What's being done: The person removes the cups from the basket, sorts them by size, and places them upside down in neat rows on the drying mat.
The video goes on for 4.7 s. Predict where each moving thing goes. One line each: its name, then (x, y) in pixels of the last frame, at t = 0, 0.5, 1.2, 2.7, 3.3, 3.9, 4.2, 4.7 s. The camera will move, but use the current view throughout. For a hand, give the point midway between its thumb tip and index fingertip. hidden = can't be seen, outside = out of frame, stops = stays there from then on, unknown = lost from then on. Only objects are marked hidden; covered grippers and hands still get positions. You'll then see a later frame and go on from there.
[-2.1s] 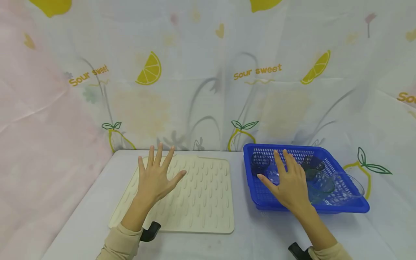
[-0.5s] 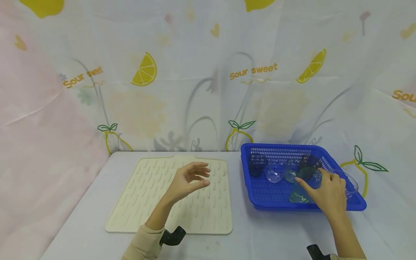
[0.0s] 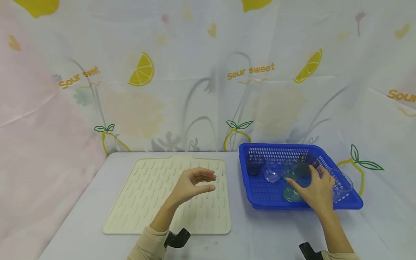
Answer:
tall green transparent cup: (298, 182) (293, 180) (291, 180) (236, 172) (228, 177) (223, 172) (223, 171) (219, 171)
left hand: (211, 182) (211, 182) (209, 180) (226, 165) (225, 166) (222, 158) (220, 157) (206, 160)
right hand: (297, 174) (298, 173) (292, 172) (234, 163) (226, 165) (214, 189) (211, 193) (227, 187)

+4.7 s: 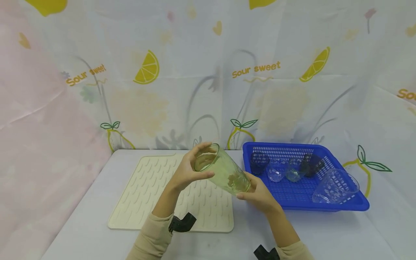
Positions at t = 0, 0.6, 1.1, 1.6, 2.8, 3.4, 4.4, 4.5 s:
tall green transparent cup: (223, 170) (236, 169) (239, 171) (234, 170) (227, 162) (222, 161) (203, 158) (200, 158)
left hand: (210, 158) (214, 172) (226, 187) (229, 187) (128, 212) (115, 223) stops
right hand: (231, 185) (252, 164) (247, 152) (232, 151) (223, 146) (216, 146) (195, 146) (192, 146)

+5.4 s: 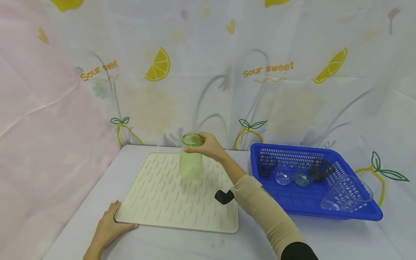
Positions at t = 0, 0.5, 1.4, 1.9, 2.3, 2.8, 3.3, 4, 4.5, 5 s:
tall green transparent cup: (192, 157) (183, 155) (172, 154) (168, 157) stops
right hand: (184, 144) (174, 143) (162, 144) (161, 147) (162, 147) (163, 146) (166, 147) (172, 143) (185, 139) (194, 141)

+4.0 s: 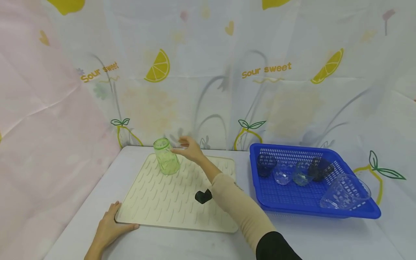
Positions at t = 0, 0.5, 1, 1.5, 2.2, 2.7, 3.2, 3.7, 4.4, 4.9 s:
right hand: (171, 144) (184, 139) (194, 141) (206, 146) (221, 150) (237, 155) (251, 163) (265, 168) (284, 177) (297, 183)

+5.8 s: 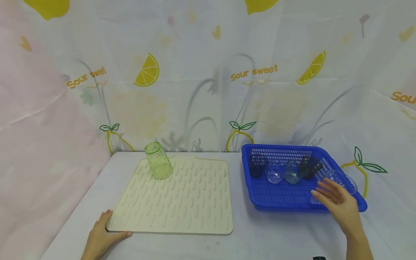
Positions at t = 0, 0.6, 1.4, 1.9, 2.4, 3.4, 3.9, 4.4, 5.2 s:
large clear cup: (334, 187) (334, 187) (334, 187) (334, 187) (332, 189) (336, 186) (332, 179) (316, 173) (288, 172)
right hand: (316, 186) (335, 190) (354, 192) (350, 189) (341, 183) (343, 179) (336, 169) (319, 164) (288, 162)

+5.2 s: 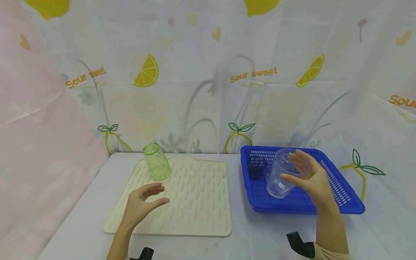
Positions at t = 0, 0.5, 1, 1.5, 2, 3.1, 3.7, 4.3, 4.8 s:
large clear cup: (287, 173) (267, 173) (250, 176) (234, 181) (226, 185) (223, 191) (223, 185) (219, 183) (228, 187)
left hand: (161, 193) (177, 186) (195, 181) (211, 180) (216, 178) (224, 180) (222, 174) (206, 173) (204, 190)
right hand: (287, 164) (267, 163) (247, 166) (232, 171) (224, 175) (224, 180) (214, 204) (226, 198) (244, 185)

